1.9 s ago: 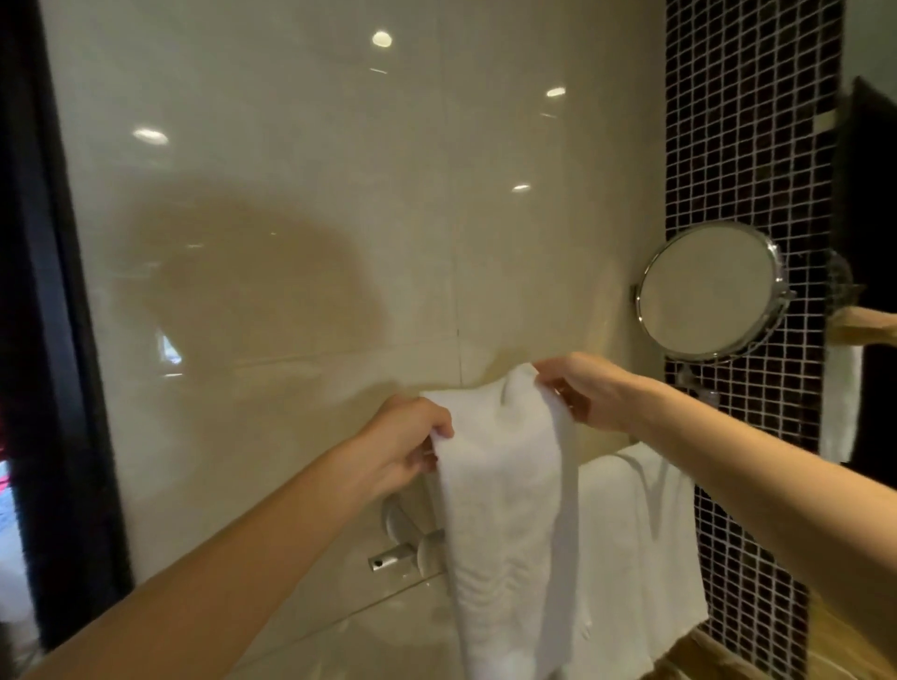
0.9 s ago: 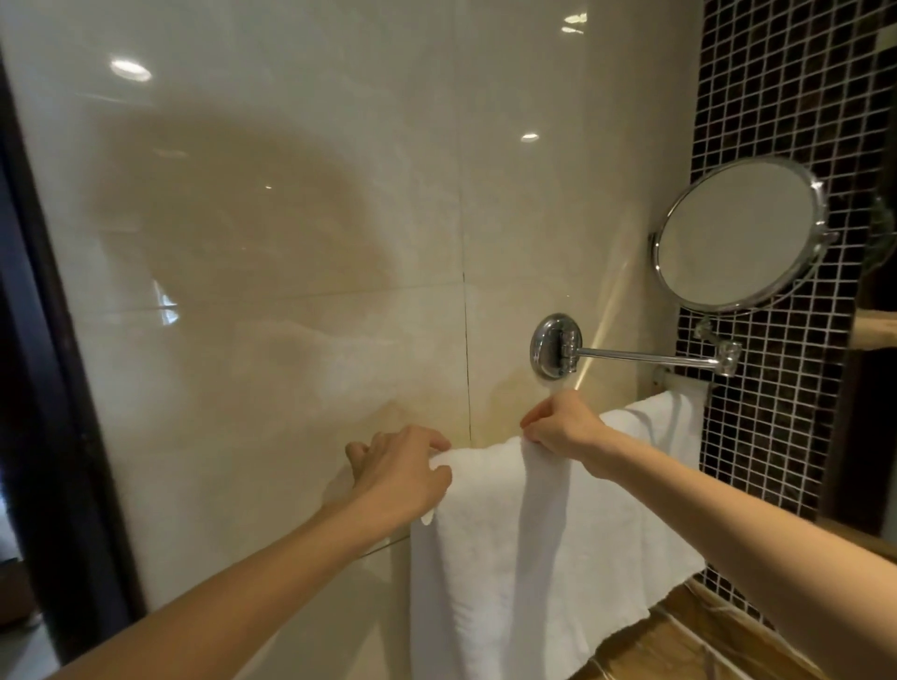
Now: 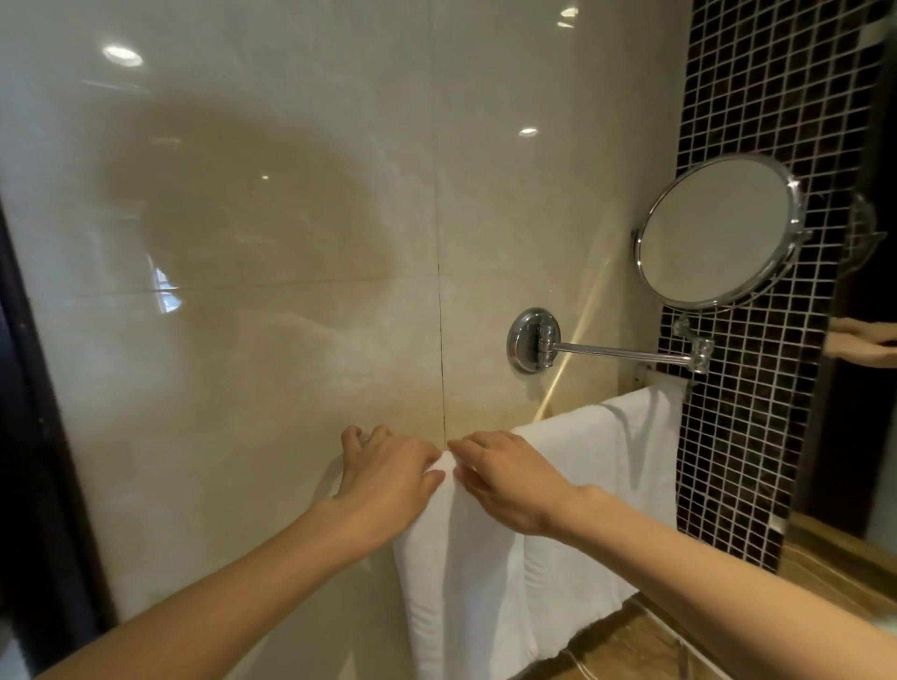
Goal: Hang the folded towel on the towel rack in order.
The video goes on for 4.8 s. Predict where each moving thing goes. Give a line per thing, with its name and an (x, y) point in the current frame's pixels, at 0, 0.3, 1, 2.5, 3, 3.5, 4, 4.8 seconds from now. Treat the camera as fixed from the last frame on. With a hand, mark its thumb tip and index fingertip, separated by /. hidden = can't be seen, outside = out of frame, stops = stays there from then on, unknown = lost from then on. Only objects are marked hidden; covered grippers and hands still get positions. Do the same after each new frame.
white folded towel: (467, 568) (468, 575) (463, 584) (464, 559) (457, 554) (460, 552) (458, 546) (454, 557)
left hand: (443, 456)/(436, 453) (448, 456)/(442, 445) (425, 631)/(418, 618) outside outside outside outside outside
right hand: (458, 465)/(460, 464) (460, 462)/(454, 443) (459, 489)/(446, 450) (445, 466)/(434, 464) (464, 478)/(452, 467) (457, 471)/(434, 444) (508, 467)/(494, 428) (439, 474)/(427, 454)

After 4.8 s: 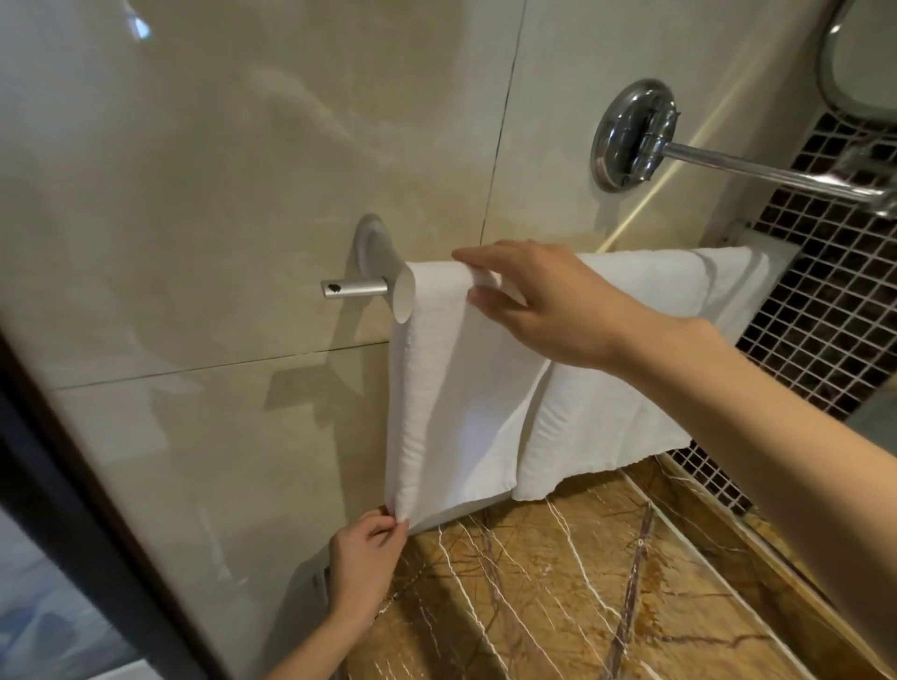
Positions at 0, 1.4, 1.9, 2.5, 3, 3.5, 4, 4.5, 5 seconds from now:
left hand: (406, 529)/(410, 530) (412, 521)/(390, 508) (505, 510)/(506, 498) (478, 494)/(471, 479) (512, 501)/(518, 496) (535, 547)/(532, 541) (520, 515)/(512, 520) (522, 493)/(527, 486) (532, 508)/(540, 501)
right hand: (472, 287)/(457, 261) (469, 277)/(456, 264) (467, 274)/(464, 274) stops

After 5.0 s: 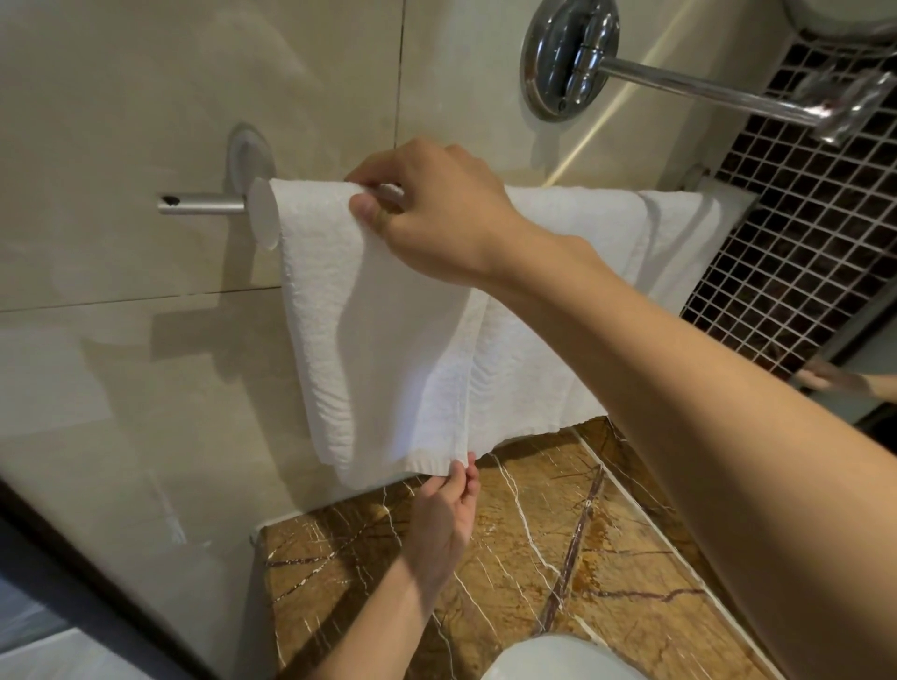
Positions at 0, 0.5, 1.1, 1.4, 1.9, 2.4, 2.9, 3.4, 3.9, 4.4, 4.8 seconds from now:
left hand: (465, 468)/(475, 460) (458, 470)/(471, 461) (361, 508)/(342, 485) (369, 500)/(357, 491) (340, 496)/(349, 502) (344, 499)/(340, 513) (345, 485)/(337, 484) (342, 456)/(325, 435) (339, 406)/(330, 406) (112, 230)/(142, 210) (286, 81)/(308, 83)
right hand: (352, 190)/(340, 189) (353, 189)/(345, 191) (355, 190)/(336, 182) (357, 192)/(334, 188) (362, 194)/(341, 196) (353, 202)/(346, 180) (363, 203)/(356, 179) (377, 207)/(377, 170) (416, 211)/(407, 197) (449, 226)/(434, 173) (470, 237)/(458, 169)

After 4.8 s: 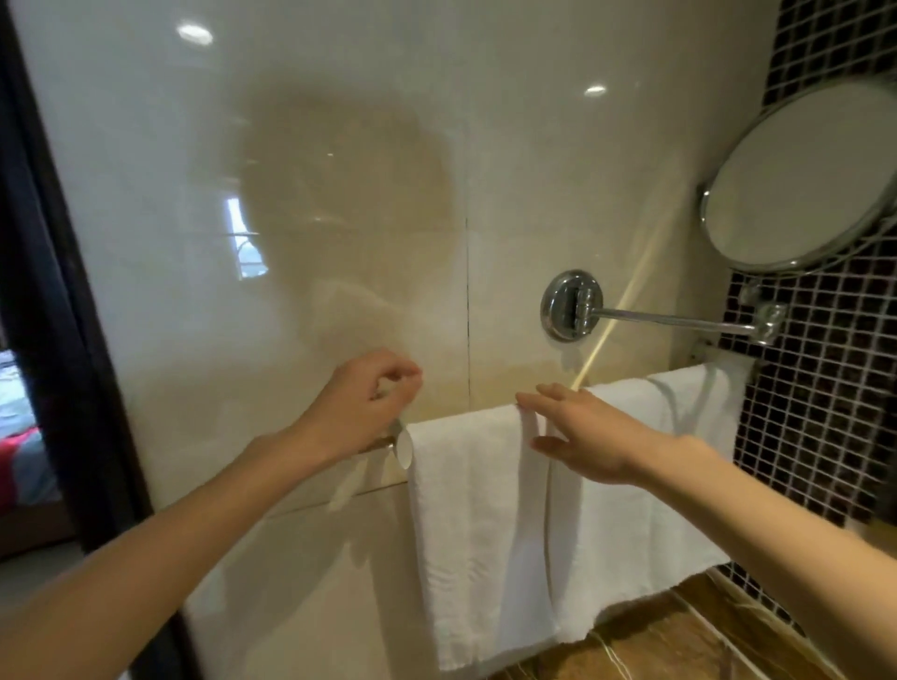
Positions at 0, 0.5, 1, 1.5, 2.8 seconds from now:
left hand: (414, 374)/(425, 372) (535, 415)/(513, 413) (613, 401)/(591, 394) (660, 393)/(653, 390) (553, 407)/(514, 401)
right hand: (529, 435)/(513, 390) (580, 408)/(572, 404) (630, 396)/(607, 370) (728, 404)/(676, 352) (552, 406)/(541, 379)

